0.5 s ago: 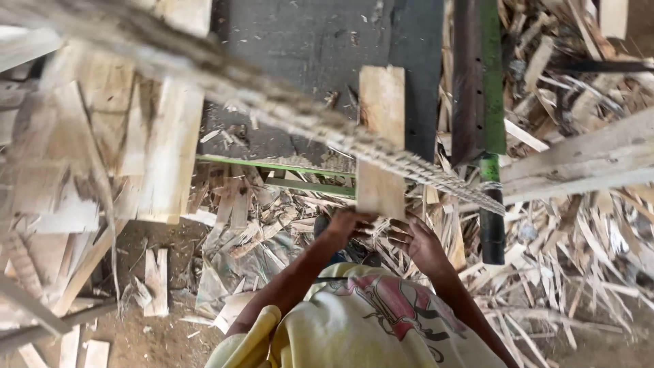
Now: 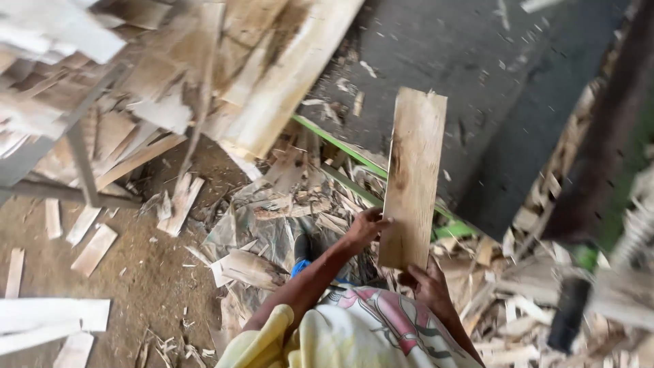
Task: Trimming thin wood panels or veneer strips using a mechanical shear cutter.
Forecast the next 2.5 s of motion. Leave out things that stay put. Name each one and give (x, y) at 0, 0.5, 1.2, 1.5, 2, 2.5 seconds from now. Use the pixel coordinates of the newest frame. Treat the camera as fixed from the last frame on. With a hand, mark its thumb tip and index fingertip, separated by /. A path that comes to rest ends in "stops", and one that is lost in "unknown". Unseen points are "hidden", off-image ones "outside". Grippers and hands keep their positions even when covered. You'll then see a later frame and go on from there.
short rectangular veneer strip: (413, 179) (299, 132) (215, 44) outside outside outside
left hand: (392, 222)/(389, 213) (299, 169)/(303, 163) (192, 111)/(194, 106) (187, 121)/(186, 119) (211, 86)/(211, 85) (201, 79)/(187, 62)
right hand: (413, 264)/(413, 251) (340, 197)/(341, 185) (149, 80)/(143, 74) (271, 109)/(273, 102) (286, 112)/(291, 107) (272, 99)/(277, 94)

